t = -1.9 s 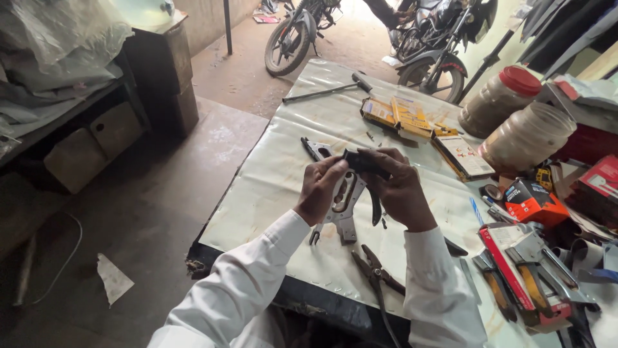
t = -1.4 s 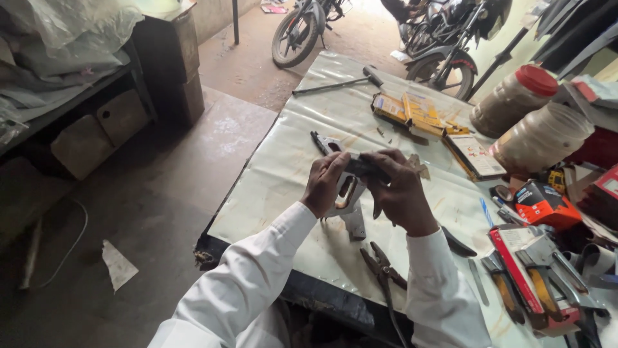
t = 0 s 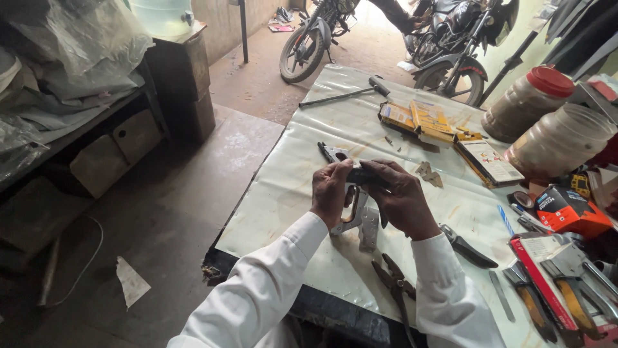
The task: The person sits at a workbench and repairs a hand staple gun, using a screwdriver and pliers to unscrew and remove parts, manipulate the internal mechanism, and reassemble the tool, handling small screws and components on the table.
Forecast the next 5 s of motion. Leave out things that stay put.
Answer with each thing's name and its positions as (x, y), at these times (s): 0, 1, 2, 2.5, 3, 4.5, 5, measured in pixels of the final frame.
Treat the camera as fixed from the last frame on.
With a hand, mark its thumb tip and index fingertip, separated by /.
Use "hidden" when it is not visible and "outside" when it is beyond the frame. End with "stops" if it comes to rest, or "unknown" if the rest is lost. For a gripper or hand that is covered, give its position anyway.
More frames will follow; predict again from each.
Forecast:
black-handled pliers: (398, 286) (402, 285) (386, 194) (386, 191) (384, 193) (408, 209) (371, 187)
right hand: (365, 187)/(363, 163) (397, 297)/(416, 271) (384, 207)/(387, 167) (385, 204)/(386, 164) (379, 207)/(378, 166) (404, 223)/(407, 180) (373, 195)/(367, 153)

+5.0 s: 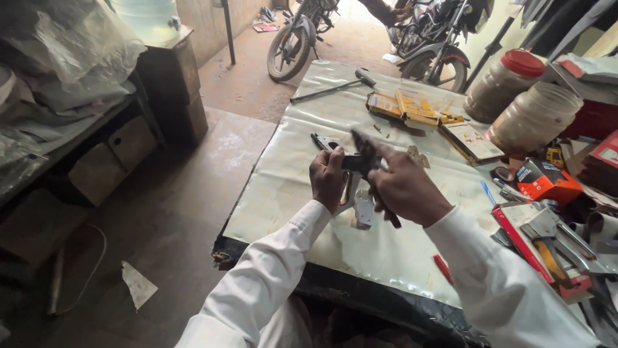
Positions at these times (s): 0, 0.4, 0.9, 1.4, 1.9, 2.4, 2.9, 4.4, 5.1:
silver staple gun with black head and lever: (351, 178) (351, 178) (344, 182) (344, 183) (352, 181) (404, 233) (403, 245) (353, 265) (355, 270)
black-handled pliers: (371, 164) (406, 216) (411, 247) (422, 228) (422, 234) (475, 229) (452, 281) (478, 258) (478, 258)
left hand: (338, 148)/(344, 158) (333, 146)/(344, 157) (327, 158)/(332, 165) (331, 161)/(335, 169) (353, 163)/(350, 164) (411, 255)/(401, 232) (405, 276)/(395, 252) (344, 247)/(357, 228) (346, 275)/(329, 256)
right hand: (372, 175)/(364, 137) (403, 234)/(403, 202) (411, 267)/(419, 236) (425, 251)/(416, 255) (425, 262)/(411, 261) (477, 262)/(484, 249) (475, 311)/(452, 271) (378, 260)/(368, 244) (375, 280)/(372, 259)

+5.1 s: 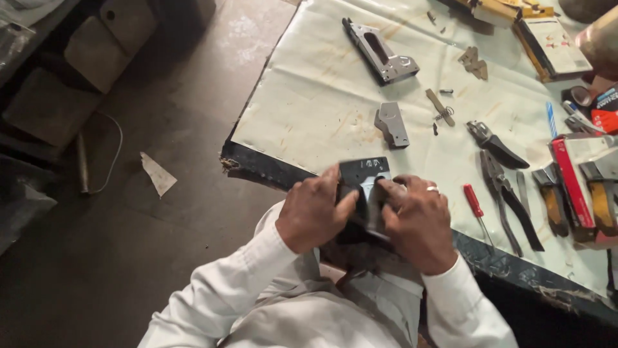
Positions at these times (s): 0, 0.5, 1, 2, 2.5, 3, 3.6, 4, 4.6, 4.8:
silver staple gun with black head and lever: (365, 191) (392, 182) (391, 172) (384, 177) (383, 179) (384, 181) (382, 182) (386, 172) stops
left hand: (354, 196)/(338, 173) (359, 195)/(375, 158) (372, 210)/(376, 160) (366, 214)/(372, 166) (365, 215)/(373, 167) (362, 215)/(375, 171) (368, 217)/(371, 171) (366, 208)/(370, 192) (366, 206)/(378, 188) (365, 208)/(376, 188)
right hand: (385, 204)/(386, 181) (381, 203)/(392, 193) (381, 211)/(392, 181) (378, 214)/(387, 197) (377, 216)/(385, 200) (375, 220)/(381, 203) (377, 223)/(382, 205) (380, 212)/(383, 192) (423, 164)/(429, 165) (453, 79)/(454, 73)

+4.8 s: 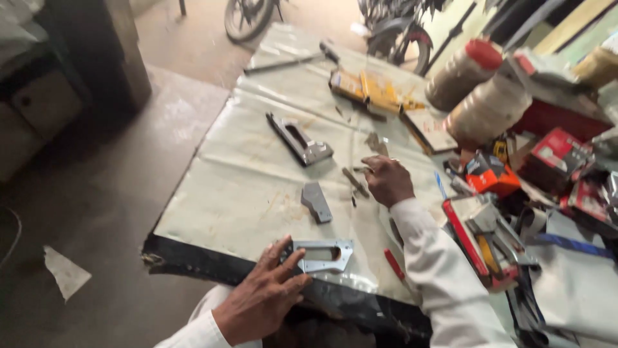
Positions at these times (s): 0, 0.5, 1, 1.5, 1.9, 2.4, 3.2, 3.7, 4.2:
small metal pivot pin: (360, 169) (365, 164) (311, 266) (308, 268) (306, 270) (303, 273) (306, 272) (307, 272) hidden
left hand: (297, 299)/(307, 276) (301, 297)/(311, 275) (304, 294)/(311, 276) (297, 293)/(312, 275) (299, 296)/(307, 280) (292, 291)/(309, 272) (305, 272)/(308, 255) (297, 300)/(310, 259) (309, 273)/(307, 255)
right hand: (367, 165)/(366, 160) (370, 166)/(370, 161) (324, 264)/(318, 258) (320, 276)/(313, 272) (304, 280)/(302, 274) (314, 287)/(311, 273) (313, 300)/(318, 278) (317, 301)/(319, 282) (319, 306)/(320, 286)

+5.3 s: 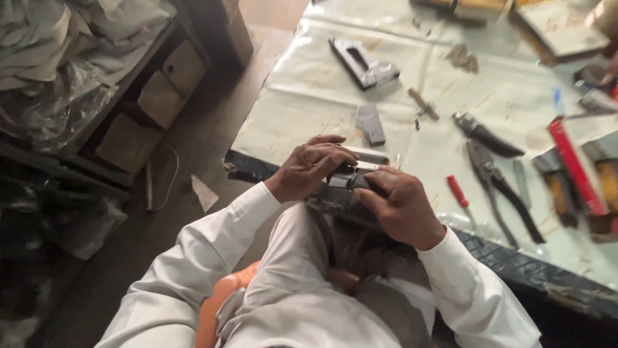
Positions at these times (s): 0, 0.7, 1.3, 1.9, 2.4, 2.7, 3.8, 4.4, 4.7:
silver staple gun with black head and lever: (355, 169) (351, 209) (328, 241) (327, 242) (328, 250) (330, 248) (349, 212) (374, 210) (373, 207)
left hand: (344, 165)/(351, 162) (350, 205)/(357, 195) (325, 230)/(334, 221) (326, 237)/(336, 222) (326, 240)/(337, 228) (326, 242)/(335, 231) (344, 191)/(351, 177) (372, 177)/(381, 164) (373, 171)/(384, 155)
right hand: (357, 194)/(362, 184) (381, 197)/(376, 193) (354, 228)/(352, 219) (351, 228)/(355, 219) (348, 238)/(352, 227) (348, 237)/(352, 226) (375, 222)/(373, 202) (377, 219)/(375, 211) (383, 220)/(375, 215)

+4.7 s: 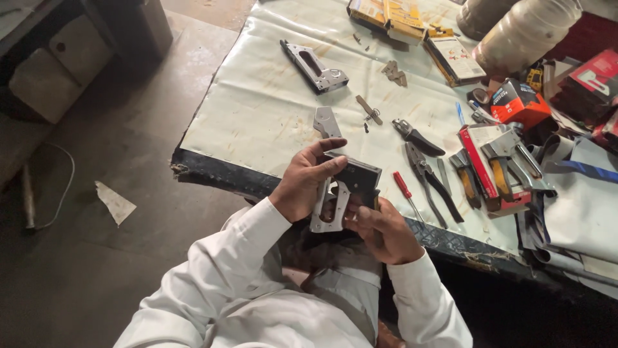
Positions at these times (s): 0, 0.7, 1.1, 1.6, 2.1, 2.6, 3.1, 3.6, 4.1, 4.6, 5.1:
silver staple gun with black head and lever: (340, 193) (322, 154) (312, 172) (310, 179) (308, 186) (314, 190) (329, 184) (341, 200) (356, 190) (366, 159) (361, 179)
left hand: (340, 159)/(346, 144) (303, 137)/(326, 140) (311, 159)/(315, 177) (286, 176)/(307, 164) (281, 150)/(315, 176) (273, 153)/(322, 176) (315, 168)/(325, 167) (331, 184)/(327, 182) (347, 171)/(344, 151) (343, 147)/(351, 151) (349, 161)/(355, 157)
right hand: (353, 204)/(343, 200) (322, 167)/(313, 151) (310, 196)/(310, 164) (339, 204)/(338, 188) (321, 219)/(316, 204) (326, 227)/(320, 211) (340, 219)/(341, 197) (367, 184)/(360, 171) (378, 183)/(375, 166) (354, 177)/(365, 163) (381, 193)/(382, 179)

